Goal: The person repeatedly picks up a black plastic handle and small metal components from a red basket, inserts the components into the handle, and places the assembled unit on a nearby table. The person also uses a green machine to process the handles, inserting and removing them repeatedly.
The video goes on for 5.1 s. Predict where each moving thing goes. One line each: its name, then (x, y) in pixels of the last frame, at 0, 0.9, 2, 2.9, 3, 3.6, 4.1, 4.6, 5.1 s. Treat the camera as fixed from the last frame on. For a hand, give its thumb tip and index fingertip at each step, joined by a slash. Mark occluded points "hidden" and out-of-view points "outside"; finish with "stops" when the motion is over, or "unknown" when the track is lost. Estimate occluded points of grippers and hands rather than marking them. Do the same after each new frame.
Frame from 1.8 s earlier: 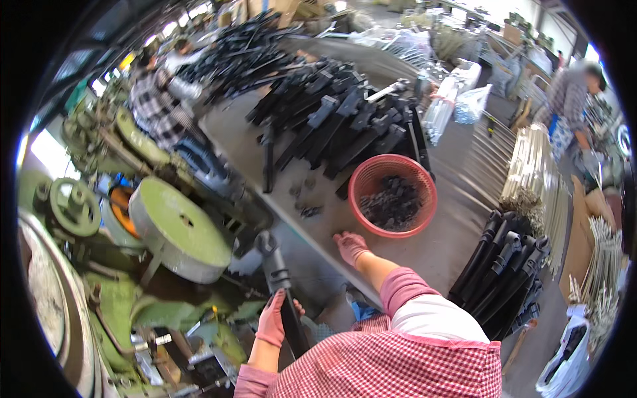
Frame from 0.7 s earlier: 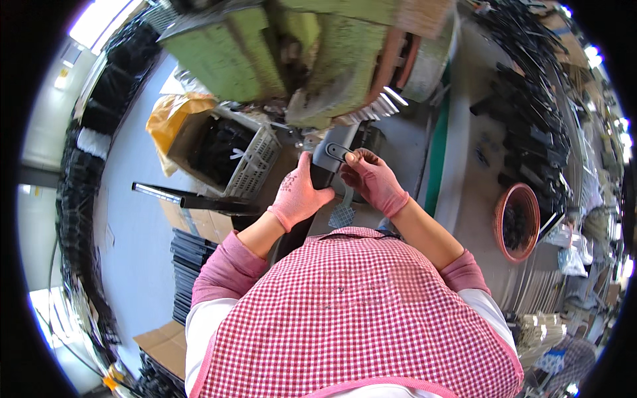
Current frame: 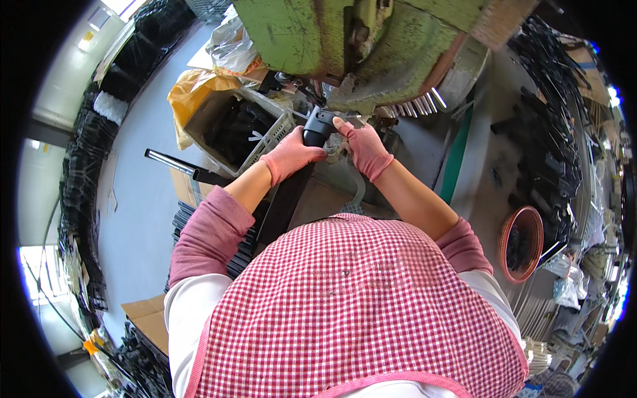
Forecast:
black handle with gray head: (301, 164) (304, 160) (493, 164) hidden hidden hidden hidden hidden hidden
black handle with gray head: hidden hidden hidden (476, 331) (478, 333) (478, 323) (494, 194) (458, 171) (454, 184)
black handle with gray head: hidden hidden hidden hidden hidden (489, 314) (500, 304) stops
small dark metal clip: hidden hidden hidden hidden hidden hidden (523, 191) (499, 185) (484, 238)
left hand: (324, 154)/(311, 138) (325, 157)/(312, 142) (326, 208)/(327, 205) (415, 207)/(414, 203) (421, 216)/(421, 213) (419, 222)/(417, 217) (515, 168)/(510, 174) (460, 169)/(457, 174) (456, 200)/(455, 187)
right hand: (340, 124)/(337, 123) (344, 127)/(345, 128) (506, 154)/(503, 154) (470, 321)/(474, 342) (469, 323)/(470, 343) (486, 302)/(478, 306) (460, 228)/(467, 217) (485, 191)/(488, 189) (473, 238)/(482, 240)

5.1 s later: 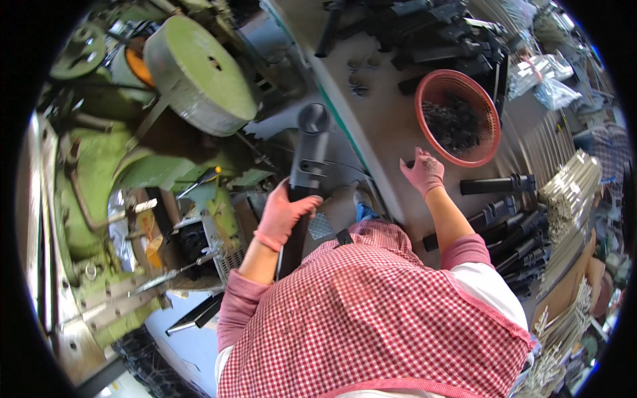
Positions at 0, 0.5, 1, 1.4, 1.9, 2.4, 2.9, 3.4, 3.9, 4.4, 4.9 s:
black handle with gray head: (302, 189) (269, 220) (245, 245) (233, 255) (229, 264) (206, 277) (216, 285) (218, 278) (215, 275) (260, 254) (372, 54)
small dark metal clip: (409, 163) (412, 182) (351, 194) (229, 279) (207, 277) (179, 283) (182, 274) (189, 269) (190, 273) hidden hidden
left hand: (319, 199)/(311, 183) (283, 235)/(260, 204) (261, 254)/(232, 229) (251, 261)/(222, 247) (245, 269)/(219, 257) (215, 275)/(195, 274) (215, 269)/(201, 268) (219, 265)/(206, 261) (216, 260)/(203, 256) (271, 270)/(250, 250) (315, 214)/(313, 203)
right hand: (407, 163)/(418, 154) (411, 181)/(415, 164) (364, 190)/(358, 180) (255, 243)/(251, 239) (233, 240)/(237, 238) (198, 249)/(198, 248) (196, 244)/(202, 244) (204, 241)/(209, 237) (201, 244)/(208, 239) (279, 287)/(272, 285) (362, 77)/(372, 75)

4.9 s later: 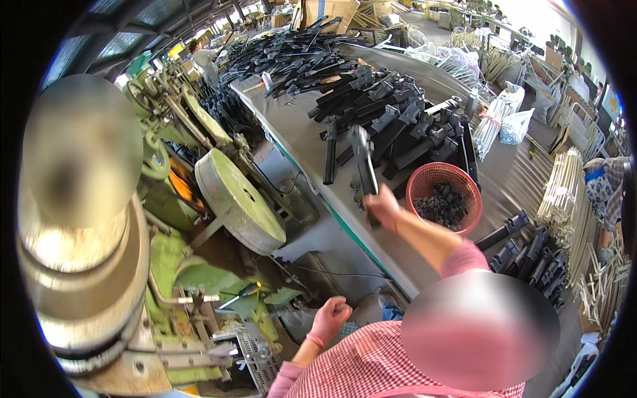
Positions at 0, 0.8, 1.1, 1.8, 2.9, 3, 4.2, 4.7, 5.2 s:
black handle with gray head: (503, 257) (482, 278) (462, 270) (329, 267) (288, 339) (286, 341) (272, 355) (252, 368) (256, 385)
small dark metal clip: hidden hidden hidden (365, 208) (314, 320) (321, 306) (287, 343) (249, 345) (248, 344)
left hand: (349, 310)/(345, 302) (356, 315)/(354, 310) (379, 286)/(381, 281) (330, 271)/(337, 263) (309, 344)/(279, 330) (308, 346)/(278, 332) (298, 358)/(267, 352) (266, 364)/(246, 366) (266, 368)/(244, 364)
right hand: (363, 195)/(370, 192) (471, 277)/(491, 278) (450, 282)/(456, 272) (362, 212)/(372, 208) (319, 312)/(314, 309) (318, 303)/(312, 299) (288, 339)/(292, 338) (254, 341)/(252, 339) (244, 348)/(245, 346)

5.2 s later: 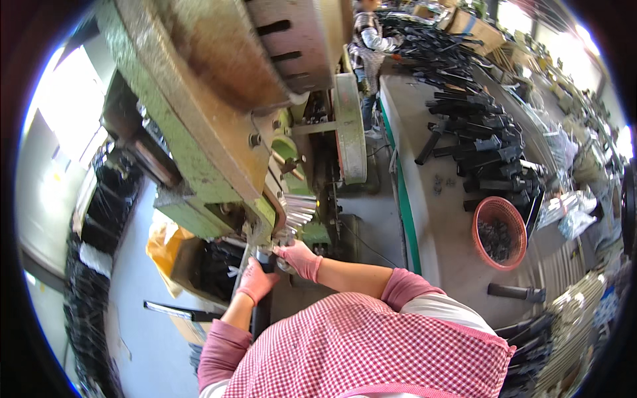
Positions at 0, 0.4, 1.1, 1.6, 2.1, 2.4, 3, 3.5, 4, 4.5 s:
black handle with gray head: (263, 284) (263, 281) (249, 274) (343, 267) (478, 116) hidden hidden hidden hidden hidden
black handle with gray head: (517, 293) (517, 293) (517, 293) (517, 293) (517, 293) (517, 293) (511, 272) (409, 223) (402, 208) (362, 241)
small dark metal clip: hidden hidden hidden hidden hidden hidden hidden (433, 191) (436, 210) (393, 242)
left hand: (277, 277)/(255, 263) (278, 273)/(260, 260) (263, 268)/(249, 253) (328, 308)/(326, 298) (364, 285)/(364, 280) (361, 285)/(361, 280) (427, 251)/(430, 244) (400, 215)/(406, 220) (401, 229)/(395, 203) (359, 257)/(342, 217)
right hand: (270, 246)/(270, 247) (279, 242)/(282, 247) (266, 240)/(272, 243) (346, 266)/(343, 267) (459, 135)/(460, 137) (501, 271)/(503, 277) (473, 293)/(482, 290) (427, 200)/(433, 196) (436, 216)/(434, 220) (387, 247)/(385, 239)

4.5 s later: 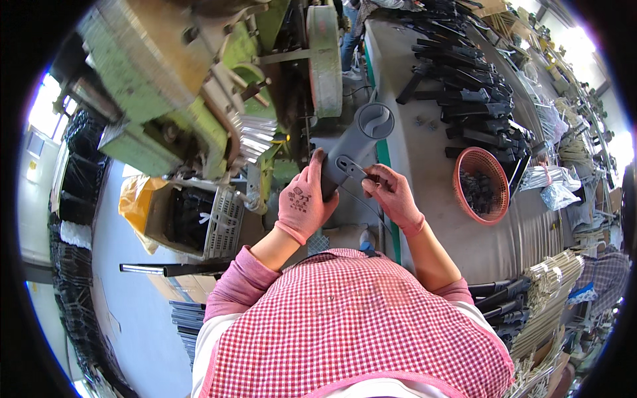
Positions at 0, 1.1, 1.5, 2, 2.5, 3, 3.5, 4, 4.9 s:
black handle with gray head: (336, 174) (228, 222) (227, 226) (231, 230) (227, 233) (402, 166) hidden hidden hidden
black handle with gray head: hidden hidden hidden hidden (493, 287) (493, 287) (493, 287) (493, 287) (370, 161)
small dark metal clip: (371, 178) (235, 181) (242, 184) (245, 185) hidden hidden hidden hidden hidden
left hand: (333, 193)/(315, 148) (245, 215)/(222, 201) (248, 216)/(228, 205) (251, 213)/(229, 200) (242, 231)/(230, 210) (362, 195)/(361, 189) (344, 211)/(344, 210) (363, 228)/(362, 225) (397, 119)/(400, 131)
right hand: (364, 183)/(362, 174) (244, 181)/(243, 178) (248, 183)/(254, 183) (250, 181)/(256, 182) (256, 186)/(260, 186) (392, 159)/(391, 161) (479, 179)/(487, 177) (477, 299)/(490, 301) (407, 171)/(410, 169)

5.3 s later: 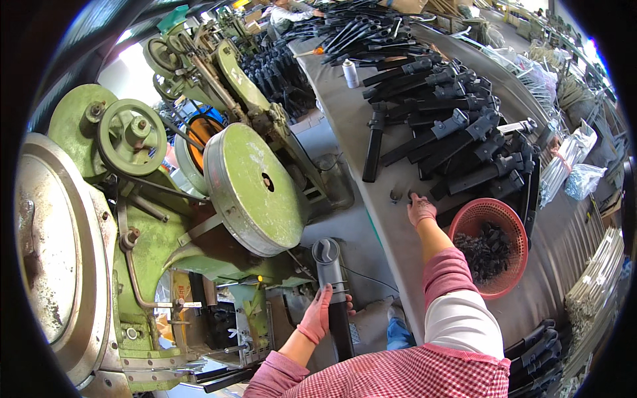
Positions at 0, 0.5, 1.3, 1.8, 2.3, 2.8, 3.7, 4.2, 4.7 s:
black handle with gray head: (335, 303) (329, 286) (297, 329) (248, 348) (248, 360) (253, 354) (248, 346) (253, 347) (236, 355)
small dark metal clip: (412, 196) (411, 275) (262, 365) (219, 350) (215, 344) (227, 339) (227, 338) (226, 340) (213, 344)
left hand: (330, 286)/(339, 289) (336, 308)/(318, 289) (282, 369)/(272, 355) (236, 361)/(222, 357) (233, 357)/(229, 356) (242, 353)/(242, 354) (242, 350)/(242, 355) (249, 338)/(248, 341) (231, 355)/(231, 356)
right hand: (409, 206)/(415, 198) (402, 278)/(407, 269) (283, 355)/(289, 356) (233, 339)/(234, 336) (225, 335)/(226, 332) (236, 330)/(243, 330) (235, 330)/(243, 328) (235, 331)/(243, 330) (225, 335)/(228, 334)

